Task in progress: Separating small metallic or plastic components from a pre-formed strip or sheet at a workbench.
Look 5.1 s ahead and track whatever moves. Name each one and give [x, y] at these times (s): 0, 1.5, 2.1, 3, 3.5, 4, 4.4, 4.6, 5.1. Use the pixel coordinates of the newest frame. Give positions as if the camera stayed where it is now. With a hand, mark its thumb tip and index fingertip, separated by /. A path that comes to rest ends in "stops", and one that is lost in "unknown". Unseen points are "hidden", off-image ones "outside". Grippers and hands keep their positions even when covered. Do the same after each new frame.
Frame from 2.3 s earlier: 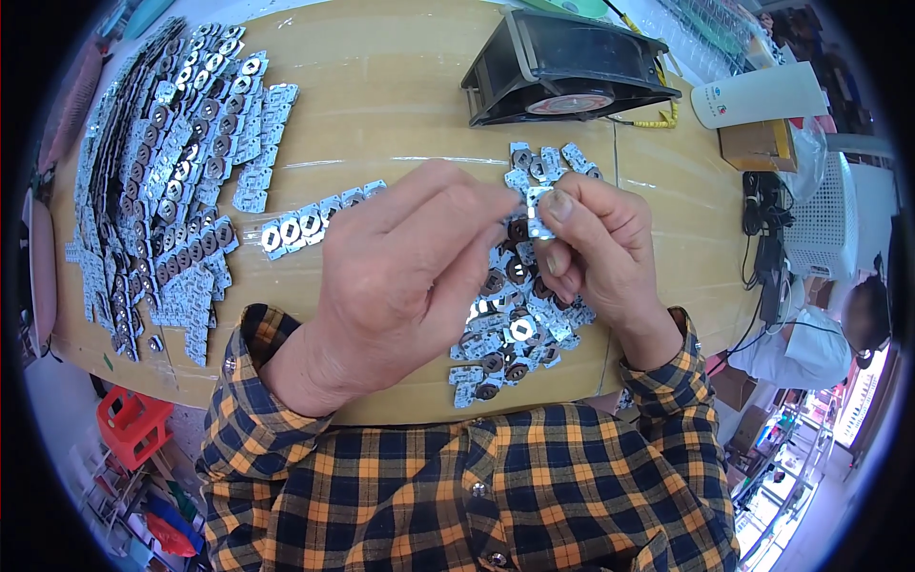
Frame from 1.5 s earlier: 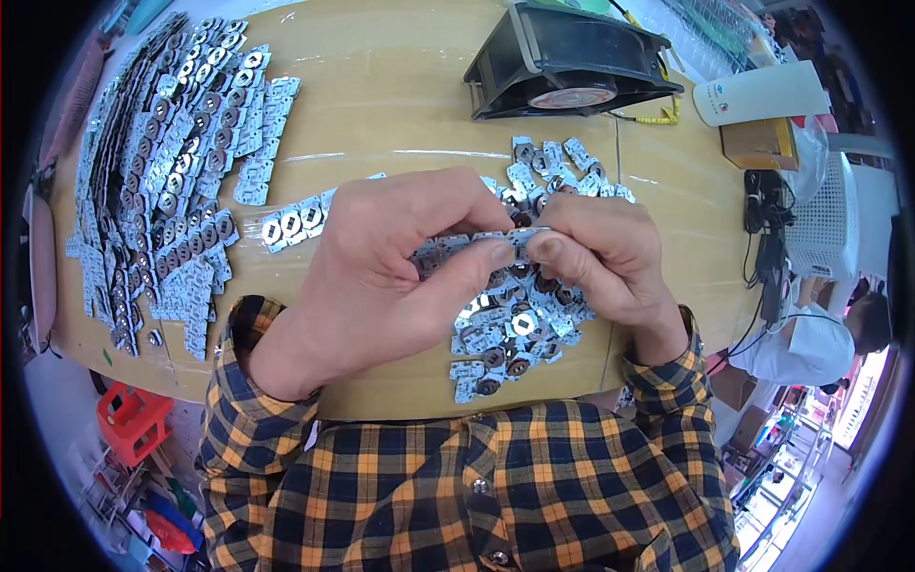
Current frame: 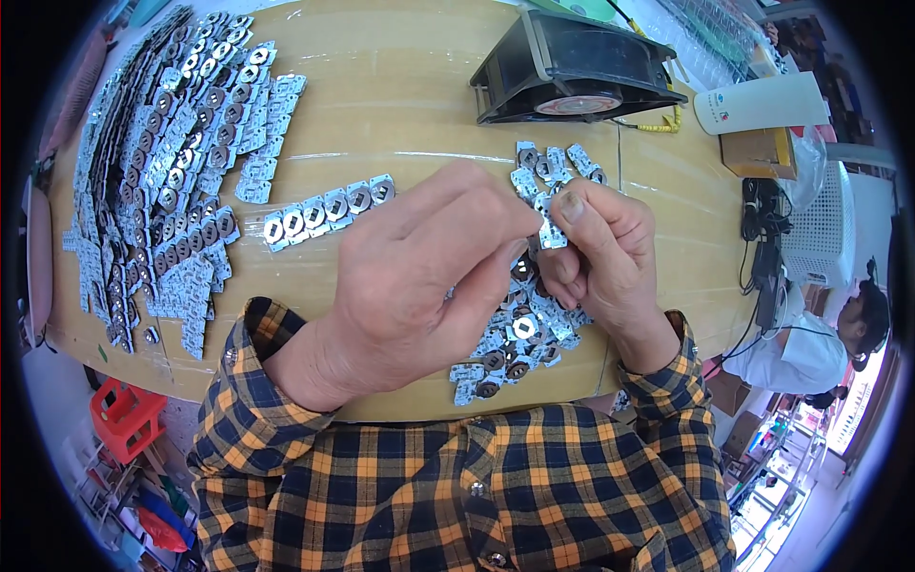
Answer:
short white circuit board strip: [493, 257] [526, 230] [484, 225] [510, 240] [528, 223] [526, 251] [510, 228] [511, 219] [523, 236]
small white circuit board piece: hidden hidden hidden [558, 250] [553, 224] [562, 226] [540, 233] [562, 230] hidden
left hand: [500, 239]/[528, 215] [504, 233]/[530, 206] [498, 235]/[512, 209] [521, 243]/[522, 233] [501, 230]/[526, 197] [506, 248]/[536, 225] [505, 238]/[523, 214] [511, 239]/[517, 206] [522, 250]/[527, 226]
right hand: [564, 196]/[561, 245] [570, 205]/[569, 245] [561, 203]/[562, 249] [561, 236]/[561, 275] [564, 208]/[569, 253] [583, 195]/[573, 244] [542, 248]/[555, 257] [561, 237]/[564, 255] [562, 243]/[558, 252]

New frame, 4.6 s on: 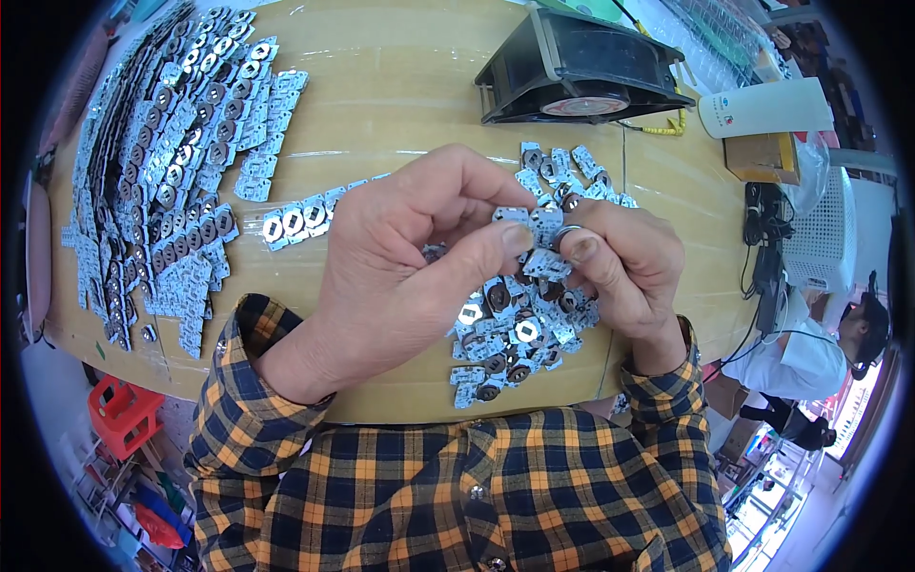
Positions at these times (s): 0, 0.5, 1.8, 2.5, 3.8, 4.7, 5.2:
short white circuit board strip: [515, 222] [527, 239] [513, 212] [554, 269] hidden hidden hidden
six-piece white circuit board strip: [323, 213] [323, 213] [323, 213] [323, 213] [379, 193] [455, 119] [470, 186]
small white circuit board piece: hidden [564, 240] [537, 255] hidden hidden hidden hidden
left hand: [515, 242]/[522, 208] [527, 253]/[531, 229] [512, 231]/[527, 203] [533, 268]/[549, 234] [358, 201]/[355, 173] [443, 162]/[446, 123] [439, 173]/[443, 135]
right hand: [565, 240]/[568, 259] [567, 247]/[562, 255] [549, 240]/[563, 269] [577, 228]/[567, 288] [577, 212]/[568, 243] [567, 229]/[548, 269] [568, 231]/[549, 261]

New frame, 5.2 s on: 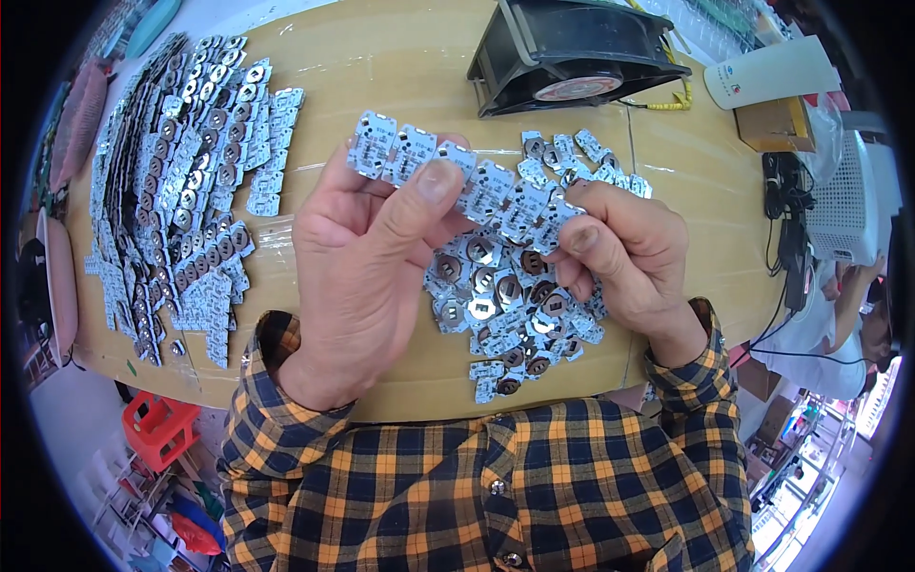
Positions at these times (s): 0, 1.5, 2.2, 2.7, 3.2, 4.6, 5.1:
six-piece white circuit board strip: [460, 182] [493, 303] [515, 241] [512, 239] [477, 239] [473, 243] [519, 217]
small white circuit board piece: hidden [562, 278] [555, 231] [552, 225] [554, 229] [564, 219] [562, 216]
left hand: [432, 172]/[436, 135] [530, 299]/[522, 301] [502, 241]/[519, 227] [504, 246]/[520, 232] [501, 235]/[512, 215] [509, 245]/[526, 204] [499, 231]/[523, 201]
right hand: [572, 218]/[557, 250] [560, 256]/[569, 299] [564, 213]/[570, 256] [564, 204]/[565, 248] [559, 232]/[566, 242] [574, 197]/[570, 248] [570, 198]/[583, 247]

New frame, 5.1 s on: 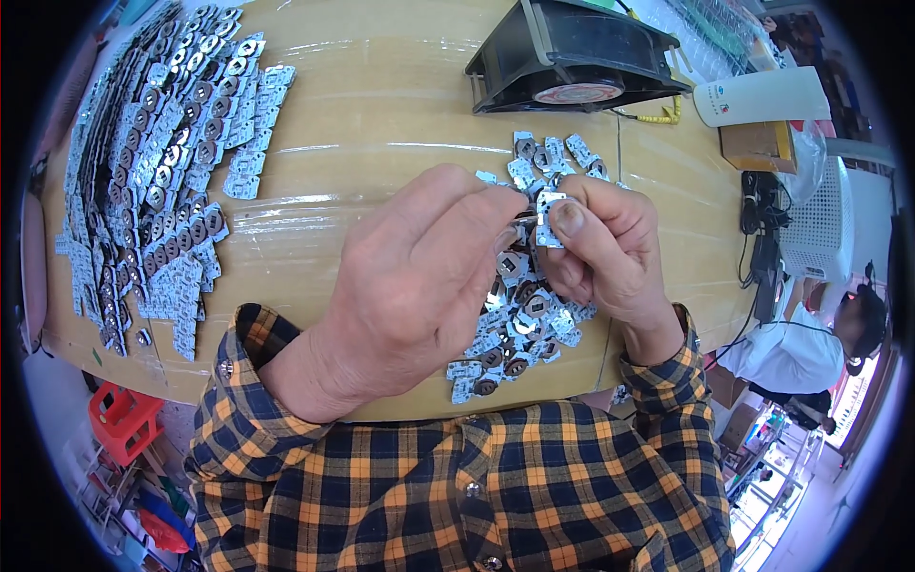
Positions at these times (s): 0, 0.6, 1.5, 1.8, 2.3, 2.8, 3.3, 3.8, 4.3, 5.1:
six-piece white circuit board strip: [520, 217] [504, 226] [479, 240] [484, 242] [475, 248] [491, 241] [479, 232] [522, 227] [483, 236] [493, 254]
small white circuit board piece: [550, 219] [559, 192] [557, 230] [561, 229] hidden hidden hidden hidden hidden hidden
small white circuit board piece: hidden hidden hidden hidden hidden [547, 243] [554, 222] [551, 226] [546, 216] [552, 251]
left hand: [487, 230]/[516, 201] [508, 257]/[530, 239] [501, 244]/[516, 214] [506, 248]/[525, 226] [508, 245]/[498, 244] [513, 256]/[518, 215] [507, 237]/[519, 205] [494, 229]/[530, 200] [494, 236]/[518, 208] [503, 262]/[505, 232]
right hand: [560, 201]/[569, 251] [579, 173]/[575, 225] [562, 236]/[558, 253] [565, 234]/[561, 253] [522, 276]/[534, 262] [568, 227]/[556, 260] [570, 208]/[556, 261] [563, 212]/[570, 261] [566, 194]/[568, 243] [564, 251]/[552, 274]

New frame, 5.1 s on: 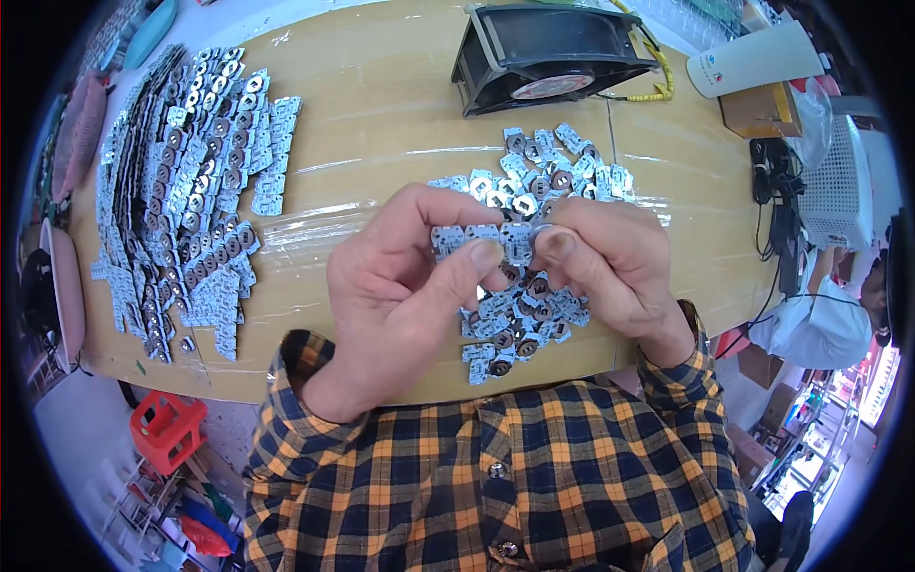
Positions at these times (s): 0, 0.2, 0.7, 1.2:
six-piece white circuit board strip: [483, 243] [481, 255] [497, 273] [493, 290]
left hand: [491, 249]/[493, 223] [485, 263]/[487, 234] [498, 284]/[499, 257] [491, 300]/[499, 269]
right hand: [547, 234]/[547, 258] [555, 249]/[549, 271] [528, 298]/[536, 285] [551, 274]/[540, 313]

